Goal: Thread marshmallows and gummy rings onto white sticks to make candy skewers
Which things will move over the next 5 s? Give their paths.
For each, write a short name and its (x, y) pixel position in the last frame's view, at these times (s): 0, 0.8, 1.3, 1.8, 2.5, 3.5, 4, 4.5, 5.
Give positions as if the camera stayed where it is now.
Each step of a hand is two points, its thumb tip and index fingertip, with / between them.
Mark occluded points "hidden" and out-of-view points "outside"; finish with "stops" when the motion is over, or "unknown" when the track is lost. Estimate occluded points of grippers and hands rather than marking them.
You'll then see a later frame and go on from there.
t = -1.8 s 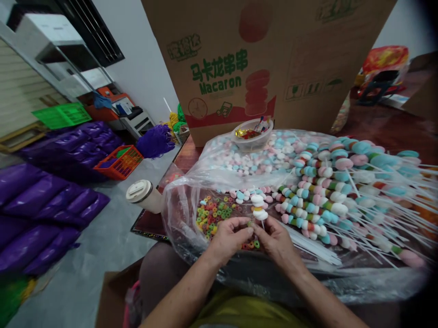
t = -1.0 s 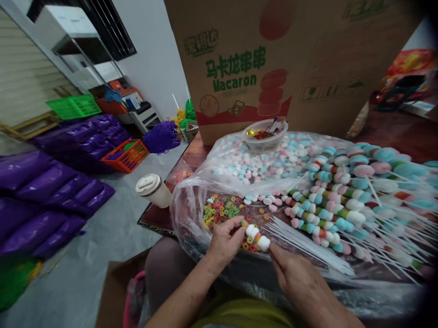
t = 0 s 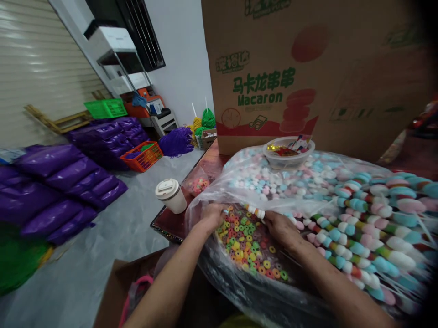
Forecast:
candy skewer with white marshmallows: (255, 211) (297, 232) (307, 235) (285, 263) (276, 259) (393, 188) (415, 182) stops
blue marshmallow: hidden (279, 256) (282, 245) (260, 235) (260, 240) (366, 168) (398, 171) stops
white skewer stick: hidden hidden hidden hidden hidden hidden hidden (307, 239) (275, 229)
pale pink marshmallow: hidden hidden hidden hidden hidden hidden hidden (250, 217) (260, 232)
left hand: (227, 214)/(228, 210) (277, 253)/(275, 248) (285, 252)/(274, 231) (264, 237)/(259, 230) (259, 242)/(260, 235) (249, 210)/(249, 207) (266, 218)/(270, 218) (253, 218)/(251, 217) (266, 230)/(261, 228)
right hand: (265, 217)/(262, 219) (286, 248)/(283, 241) (286, 248)/(280, 241) (307, 294)/(289, 279) (295, 286)/(283, 283) (401, 222)/(385, 217) (389, 247)/(389, 257) (317, 249)/(311, 251) (280, 234)/(277, 230)

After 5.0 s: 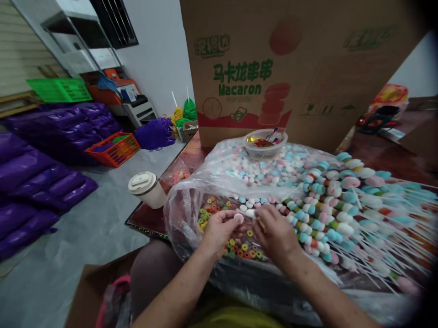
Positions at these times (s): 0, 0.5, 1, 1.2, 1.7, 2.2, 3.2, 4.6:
white skewer stick: (252, 215) (255, 237) (252, 236) (250, 236) (248, 237) (259, 238) (259, 243) (264, 248)
pale pink marshmallow: (239, 219) (244, 226) (242, 225) (241, 225) (243, 233) (263, 240) (262, 246) (268, 252)
left hand: (244, 216)/(240, 215) (247, 227)/(245, 223) (247, 231)/(241, 222) (246, 231)/(241, 223) (241, 239)/(245, 233) (233, 229)/(234, 222) (246, 231)/(241, 230) (251, 239)/(256, 236)
right hand: (256, 219)/(253, 216) (257, 243)/(244, 232) (263, 249)/(249, 237) (263, 251)/(250, 239) (263, 252)/(252, 247) (271, 253)/(263, 253) (273, 260)/(268, 263) (283, 266)/(275, 268)

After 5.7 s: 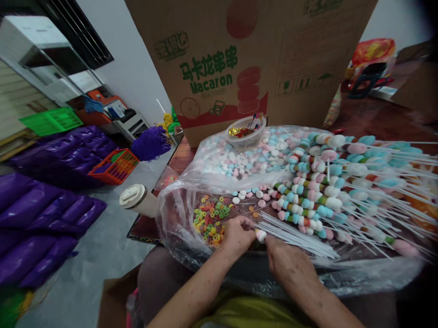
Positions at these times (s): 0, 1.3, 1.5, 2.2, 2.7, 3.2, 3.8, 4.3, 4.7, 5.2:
white skewer stick: (258, 233) (257, 214) (256, 216) (253, 216) (248, 230) (251, 228) (246, 227) (246, 226) (242, 224) (245, 227)
pale pink marshmallow: (261, 236) (257, 212) (257, 214) (252, 213) (253, 233) (255, 230) (247, 229) (244, 225) (242, 224) (247, 230)
pale pink marshmallow: hidden (238, 211) (243, 217) (238, 216) (229, 212) (231, 212) (234, 215) (234, 216) (233, 216) (255, 220)
left hand: (253, 234)/(255, 230) (240, 212)/(238, 208) (242, 212)/(243, 209) (243, 222)/(240, 213) (233, 213)/(230, 207) (234, 215)/(231, 206) (230, 224)/(235, 213) (231, 225)/(236, 215) (218, 210)/(222, 207) (237, 211)/(244, 217)
right hand: (273, 248)/(268, 248) (247, 217)/(249, 213) (248, 218)/(245, 215) (241, 218)/(242, 212) (258, 242)/(246, 227) (262, 241)/(250, 232) (259, 244)/(252, 241) (256, 241)/(251, 245) (253, 237)/(248, 242) (253, 236)/(246, 236)

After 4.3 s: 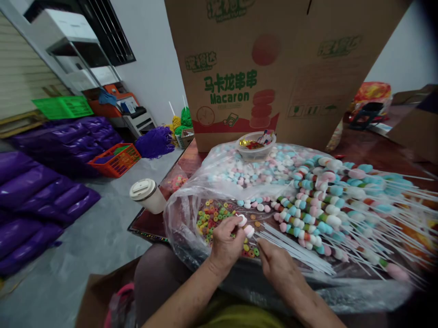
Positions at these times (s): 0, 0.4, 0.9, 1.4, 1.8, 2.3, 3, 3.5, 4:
white skewer stick: (250, 232) (246, 230) (249, 233) (282, 240) (261, 242) (253, 246) (255, 244) (264, 243) (274, 233)
pale pink marshmallow: (249, 231) (246, 230) (251, 236) (287, 246) (266, 247) (257, 251) (258, 249) (269, 249) (278, 239)
pale pink marshmallow: (242, 220) (239, 221) (258, 228) (278, 235) (256, 236) (248, 241) (252, 241) (260, 238) (271, 227)
orange gummy ring: hidden hidden hidden (257, 222) (245, 223) (244, 237) (248, 237) (256, 233) (268, 222)
left hand: (237, 229)/(243, 220) (228, 213)/(230, 211) (244, 217)/(249, 223) (254, 219)/(256, 219) (247, 226)/(246, 221) (240, 238)/(244, 232) (245, 237)/(251, 228) (253, 223)/(252, 223) (262, 217)/(262, 216)
right hand: (260, 248)/(254, 252) (257, 244)/(251, 248) (257, 243)/(249, 242) (294, 255)/(288, 259) (274, 257)/(268, 262) (266, 264)/(258, 261) (267, 258)/(261, 262) (277, 257)/(270, 262) (282, 248)/(278, 255)

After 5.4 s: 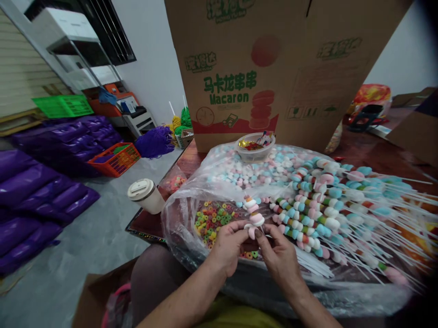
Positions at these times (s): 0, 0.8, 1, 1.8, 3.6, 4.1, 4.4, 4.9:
white skewer stick: (255, 214) (255, 241) (255, 244) (242, 233) hidden hidden hidden hidden
pale pink marshmallow: (257, 220) (262, 250) (262, 251) (247, 239) hidden hidden hidden hidden
pale pink marshmallow: (252, 206) (251, 237) (250, 239) (240, 229) hidden hidden hidden hidden
pale pink marshmallow: (250, 231) (238, 224) (240, 227) (234, 220) hidden hidden hidden hidden
orange gummy ring: (249, 201) (246, 232) (245, 235) hidden hidden hidden hidden hidden
left hand: (256, 230)/(257, 225) (239, 227)/(240, 219) (239, 234)/(243, 224) (237, 213)/(239, 219) unknown
right hand: (255, 233)/(253, 230) (271, 262)/(260, 255) (270, 263)/(263, 264) (261, 257)/(248, 246) (248, 212)/(249, 206) (238, 208)/(241, 206) (242, 213)/(243, 209) (244, 233)/(241, 230)

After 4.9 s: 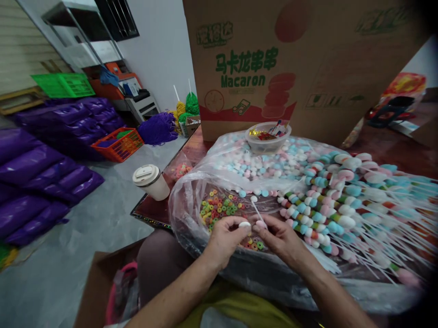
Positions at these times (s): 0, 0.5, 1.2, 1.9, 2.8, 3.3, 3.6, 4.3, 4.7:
white skewer stick: (258, 212) (256, 218) (256, 216) (248, 232) (257, 225) (252, 225) (252, 226) (258, 232) (257, 226)
pale pink marshmallow: (261, 224) (252, 230) (244, 224) (238, 223) (264, 232) (260, 230) (260, 232) (255, 230) (265, 232)
left hand: (253, 224)/(252, 223) (255, 227)/(257, 226) (246, 225)/(250, 222) (240, 225)/(239, 219) (244, 224)/(246, 218) (240, 221)/(243, 219) (240, 215)/(238, 211) (248, 229)/(253, 227) (237, 221)/(239, 221)
right hand: (256, 227)/(251, 222) (252, 231)/(250, 228) (246, 226)/(249, 229) (265, 251)/(251, 235) (269, 240)/(260, 237) (269, 244)/(263, 244) (270, 246)/(265, 246) (268, 244)/(259, 241) (273, 243)/(271, 245)

